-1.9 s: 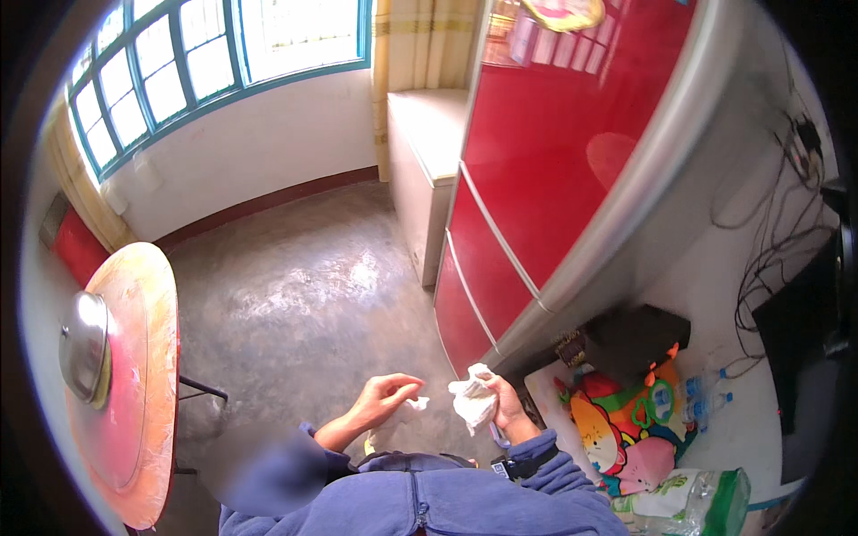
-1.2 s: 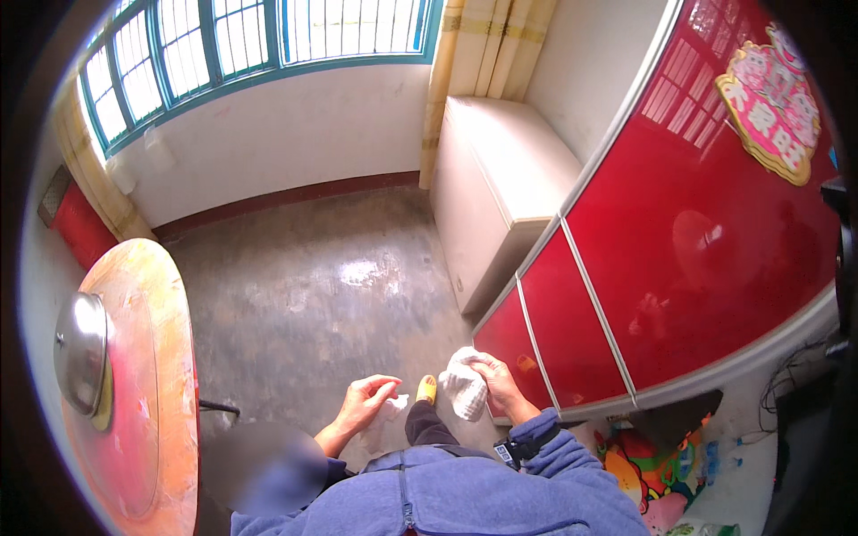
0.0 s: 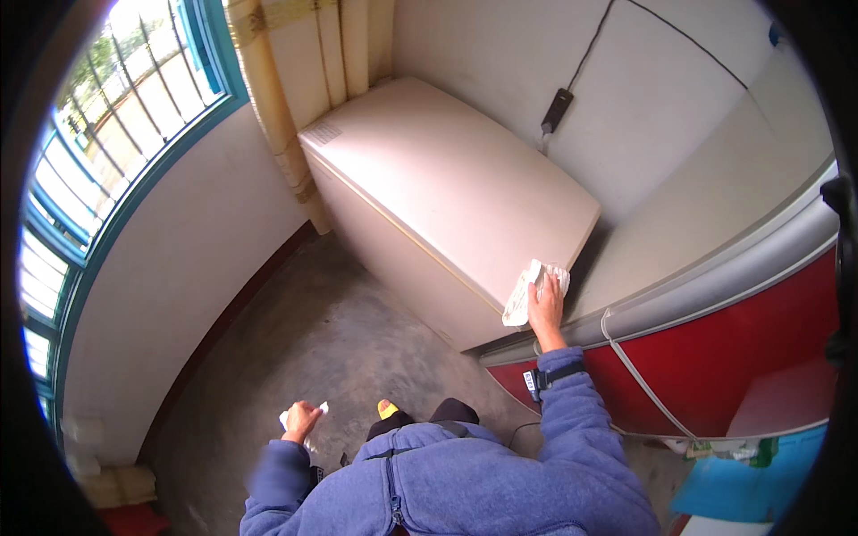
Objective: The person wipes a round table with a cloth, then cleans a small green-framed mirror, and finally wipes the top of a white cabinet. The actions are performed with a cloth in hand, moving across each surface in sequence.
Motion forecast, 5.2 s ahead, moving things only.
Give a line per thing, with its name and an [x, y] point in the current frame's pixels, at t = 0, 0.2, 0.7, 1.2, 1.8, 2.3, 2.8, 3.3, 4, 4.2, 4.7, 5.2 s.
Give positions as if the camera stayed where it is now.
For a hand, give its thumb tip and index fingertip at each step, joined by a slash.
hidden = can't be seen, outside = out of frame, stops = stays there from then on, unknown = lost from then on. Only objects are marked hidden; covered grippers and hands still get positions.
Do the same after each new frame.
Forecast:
large white cloth: [304, 421] [336, 378] [369, 337] [363, 326] [325, 294] [315, 298] [368, 232] [401, 216] [400, 221] [401, 220] [404, 218] [410, 222]
small folded white cloth: [534, 292] [538, 293] [569, 250] [590, 208] [577, 259] [538, 335] [551, 315] [568, 279] [588, 238] [589, 232] [585, 242] [525, 258]
left hand: [322, 413]/[315, 412] [353, 377]/[339, 366] [383, 325]/[376, 324] [369, 311]/[360, 312] [339, 282]/[333, 281] [332, 285]/[329, 284] [368, 215]/[370, 215] [402, 200]/[400, 198] [401, 215]/[399, 209] [401, 214]/[400, 207] [405, 211]/[404, 205] [409, 210]/[411, 208]
right hand: [527, 287]/[544, 275] [517, 288]/[544, 277] [553, 235]/[576, 237] [578, 196]/[596, 200] [567, 245]/[586, 245] [528, 329]/[548, 328] [552, 304]/[561, 305] [571, 269]/[573, 269] [591, 231]/[591, 231] [592, 225]/[592, 225] [579, 239]/[589, 234] [502, 262]/[515, 254]

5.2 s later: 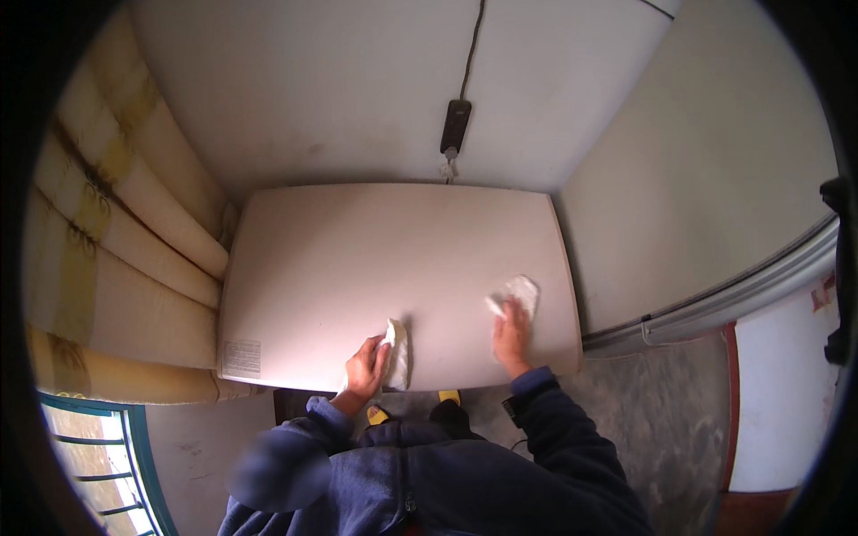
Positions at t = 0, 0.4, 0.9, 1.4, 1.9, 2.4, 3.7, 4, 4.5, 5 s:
large white cloth: [395, 356] [356, 364] [429, 352] [376, 325] [375, 318] [329, 316] [332, 311] stops
small folded white cloth: [515, 300] [400, 330] [467, 297] [515, 289] [517, 286] [522, 288] [505, 225] [500, 232] [499, 231] [441, 296]
left hand: [385, 347]/[381, 339] [328, 334]/[342, 333] [421, 357]/[421, 332] [306, 310]/[303, 296] [396, 321]/[355, 291] [342, 317]/[316, 287] [353, 303]/[322, 282] [352, 302]/[322, 281] unknown
right hand: [496, 318]/[503, 302] [397, 367]/[389, 347] [462, 325]/[459, 306] [501, 303]/[505, 283] [503, 299]/[509, 279] [495, 292]/[515, 271] [480, 225]/[500, 208] [475, 236]/[494, 216] [474, 236]/[493, 216] [428, 338]/[430, 300]

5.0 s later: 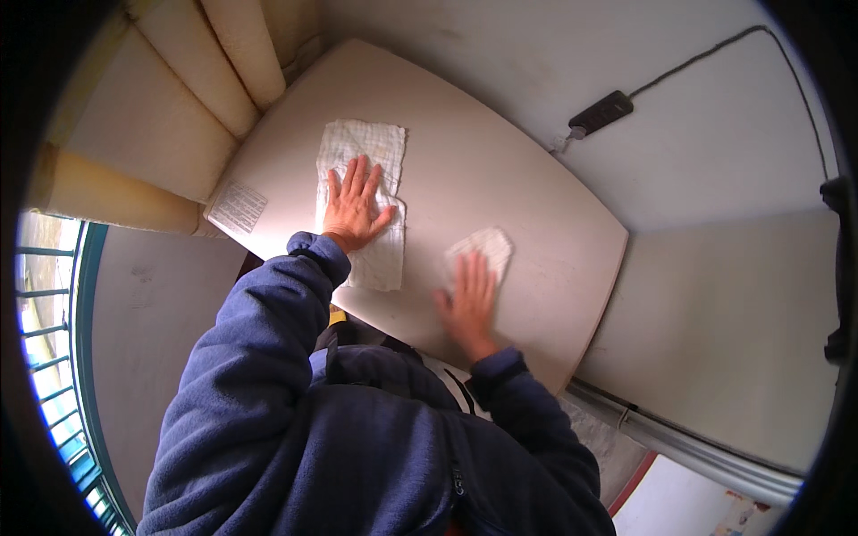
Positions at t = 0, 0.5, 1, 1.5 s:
small folded white cloth: [479, 260] [484, 226] [520, 136] [477, 191]
left hand: [390, 208]/[376, 166] [392, 214]/[377, 171] [390, 238]/[378, 189] [380, 232]/[384, 180]
right hand: [440, 290]/[466, 257] [463, 243]/[472, 211] [497, 128]/[513, 114] [441, 201]/[466, 168]

